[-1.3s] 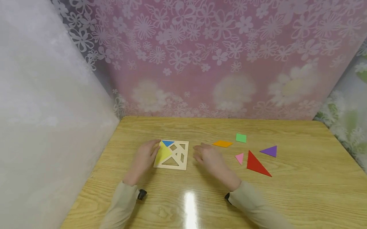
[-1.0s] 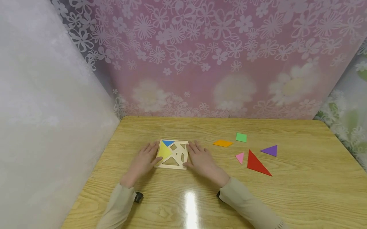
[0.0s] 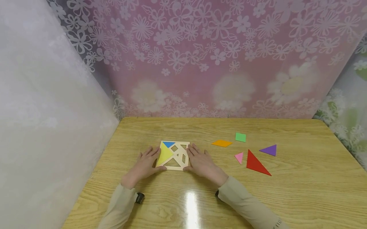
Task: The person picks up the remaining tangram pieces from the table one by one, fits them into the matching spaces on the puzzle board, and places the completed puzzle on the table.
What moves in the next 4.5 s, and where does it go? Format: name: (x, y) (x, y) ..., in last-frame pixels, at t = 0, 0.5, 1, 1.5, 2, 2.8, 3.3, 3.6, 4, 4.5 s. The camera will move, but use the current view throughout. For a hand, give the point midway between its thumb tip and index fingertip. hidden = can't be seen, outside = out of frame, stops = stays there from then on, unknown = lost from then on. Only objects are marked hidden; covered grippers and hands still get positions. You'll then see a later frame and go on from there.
wooden tangram board with yellow and blue triangles: (173, 155) (177, 157) (177, 157) (177, 158) (176, 160) (175, 162) (175, 165) (175, 168) (175, 172) (177, 176)

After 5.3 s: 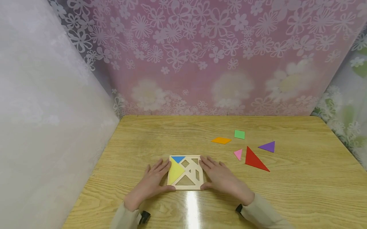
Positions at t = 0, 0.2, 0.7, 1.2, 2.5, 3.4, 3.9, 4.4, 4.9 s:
wooden tangram board with yellow and blue triangles: (185, 172) (188, 172) (192, 171) (197, 169) (209, 164) (214, 160) stops
right hand: (204, 174) (206, 174) (210, 172) (215, 170) (226, 166) (231, 163) (231, 163) (235, 157) (251, 159)

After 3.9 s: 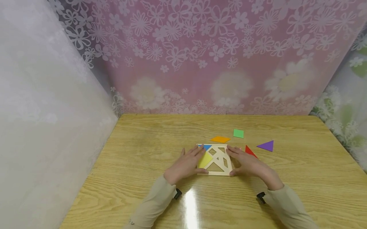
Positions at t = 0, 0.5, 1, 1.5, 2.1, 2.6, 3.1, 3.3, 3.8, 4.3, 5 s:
large red triangle: (251, 153) (251, 153) (251, 160) (255, 161) (257, 163) (260, 166) (256, 163) (254, 158) (247, 155) (231, 158) (218, 164)
right hand: (230, 162) (234, 156) (250, 159) (259, 160) (260, 164) (263, 165) (263, 159) (260, 152) (252, 149) (236, 152) (222, 158)

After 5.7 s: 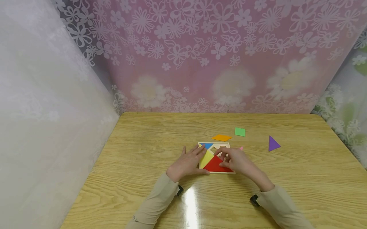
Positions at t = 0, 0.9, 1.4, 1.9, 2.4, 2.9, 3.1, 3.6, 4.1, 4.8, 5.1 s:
orange parallelogram: (222, 137) (222, 137) (222, 137) (222, 137) (222, 137) (220, 138) (220, 138) (222, 137) (226, 137) (228, 145) (227, 152)
right hand: (221, 160) (220, 162) (220, 160) (226, 149) (226, 136) (223, 138) (223, 138) (225, 135) (227, 133) (229, 140) (228, 145)

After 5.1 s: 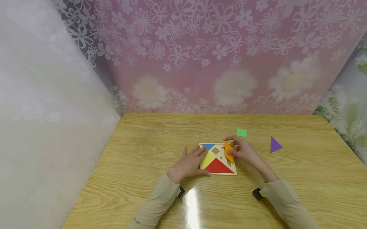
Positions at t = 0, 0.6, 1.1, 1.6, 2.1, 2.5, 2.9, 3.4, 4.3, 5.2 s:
orange parallelogram: (229, 153) (229, 159) stops
green square: (241, 133) (241, 133) (241, 133) (241, 133) (241, 133) (241, 133) (241, 132) (241, 132) (238, 133) (225, 138)
right hand: (230, 146) (229, 154) (228, 157) (233, 145) (240, 138) (244, 133) (243, 131) (243, 133) (241, 130) (229, 135)

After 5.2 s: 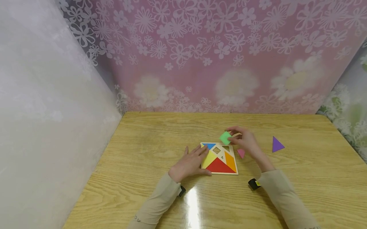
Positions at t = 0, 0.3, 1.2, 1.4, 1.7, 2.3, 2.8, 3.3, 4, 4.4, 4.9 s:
green square: (227, 138) (221, 143) (217, 150) stops
small pink triangle: (241, 153) (241, 153) (241, 153) (241, 153) (241, 153) (241, 153) (241, 153) (241, 153) (245, 153) (243, 151) (243, 143)
right hand: (230, 135) (225, 140) (221, 147) (221, 147) (221, 147) (222, 139) (234, 136) (242, 146) (246, 154) (248, 150) (247, 142)

